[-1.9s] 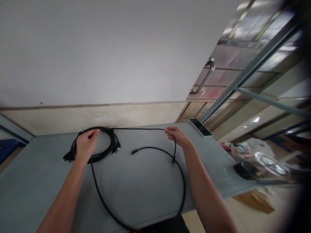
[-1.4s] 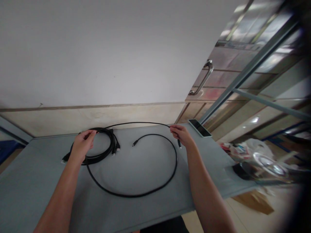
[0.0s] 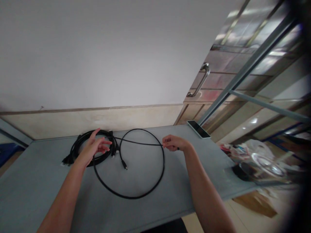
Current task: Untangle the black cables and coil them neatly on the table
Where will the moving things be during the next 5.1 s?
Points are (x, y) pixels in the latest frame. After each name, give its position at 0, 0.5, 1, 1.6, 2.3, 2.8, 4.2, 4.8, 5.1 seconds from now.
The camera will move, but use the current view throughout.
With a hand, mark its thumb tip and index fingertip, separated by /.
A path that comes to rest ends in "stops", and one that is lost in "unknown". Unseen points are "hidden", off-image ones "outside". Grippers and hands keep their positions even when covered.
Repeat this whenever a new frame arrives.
single black HDMI cable: (130, 163) (132, 178) (125, 178) (123, 180) (128, 178) (131, 178) (140, 177) (144, 160) (145, 157)
left hand: (105, 139)/(100, 129) (115, 143)/(117, 138) (135, 157)/(138, 154) (130, 155)/(130, 158) (137, 166)/(136, 162) (137, 165)/(136, 162) (126, 148)/(128, 149) (114, 139)/(115, 142) (112, 136)/(112, 139)
right hand: (162, 145)/(164, 146) (161, 144)/(159, 145) (142, 156)/(141, 156) (147, 138)/(145, 137) (154, 135)/(152, 128) (140, 146)/(140, 144) (154, 133)/(152, 133) (167, 125)/(165, 128) (153, 136)/(152, 138)

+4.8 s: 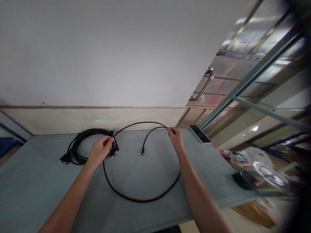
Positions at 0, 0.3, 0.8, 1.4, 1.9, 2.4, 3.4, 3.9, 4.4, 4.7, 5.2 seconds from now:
single black HDMI cable: (143, 162) (145, 159) (152, 153) (153, 157) (149, 158) (145, 159) (144, 176) (142, 169) (142, 183) (141, 168) (140, 159)
left hand: (115, 139)/(115, 142) (113, 135)/(112, 138) (123, 141)/(123, 141) (124, 142)/(127, 147) (121, 140)/(121, 150) (123, 141)/(126, 147) (130, 150)/(130, 155) (125, 145)/(127, 146) (132, 153)/(135, 151) (128, 145)/(130, 144) (125, 143)/(126, 143)
right hand: (169, 128)/(167, 130) (154, 138)/(153, 140) (155, 135)/(152, 138) (140, 150)/(133, 153) (147, 143)/(143, 141) (156, 130)/(156, 134) (138, 147)/(135, 145) (147, 139)/(146, 140) (136, 151)/(135, 158) (150, 134)/(150, 140) (156, 131)/(152, 133)

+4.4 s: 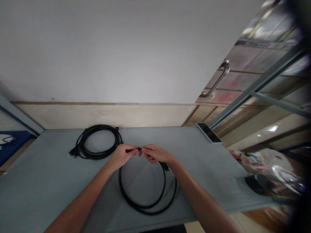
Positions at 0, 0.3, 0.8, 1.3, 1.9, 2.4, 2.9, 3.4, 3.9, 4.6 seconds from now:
single black HDMI cable: (147, 181) (146, 166) (145, 157) (142, 164) (147, 156) (146, 143) (145, 154) (143, 153) (143, 151) (141, 174)
left hand: (138, 150)/(140, 148) (134, 143)/(135, 141) (130, 140)/(131, 140) (131, 142)/(132, 144) (133, 142)/(134, 150) (132, 140)/(132, 144) (132, 142)/(133, 147) (129, 139)/(127, 138) (132, 141)/(132, 143) (135, 145)/(135, 151)
right hand: (142, 149)/(141, 155) (156, 132)/(156, 138) (162, 128)/(158, 131) (150, 139)/(148, 140) (165, 127)/(163, 132) (166, 128)/(164, 134) (155, 132)/(151, 134) (153, 132)/(152, 136) (153, 132)/(151, 134) (142, 146)/(138, 140)

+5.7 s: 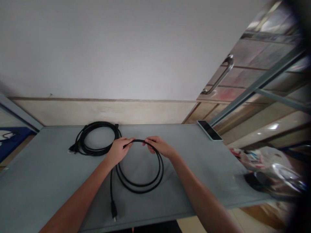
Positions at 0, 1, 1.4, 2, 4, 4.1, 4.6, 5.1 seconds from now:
single black HDMI cable: (138, 167) (135, 166) (136, 175) (143, 151) (98, 137) stops
left hand: (134, 144)/(136, 138) (131, 143)/(135, 138) (135, 148)/(140, 143) (130, 138)/(131, 140) unknown
right hand: (146, 139)/(145, 145) (147, 138)/(144, 143) (143, 142)/(142, 151) (153, 131)/(150, 134) (117, 127)/(119, 120) (118, 129)/(120, 122) (117, 131)/(115, 123) (119, 129)/(118, 124)

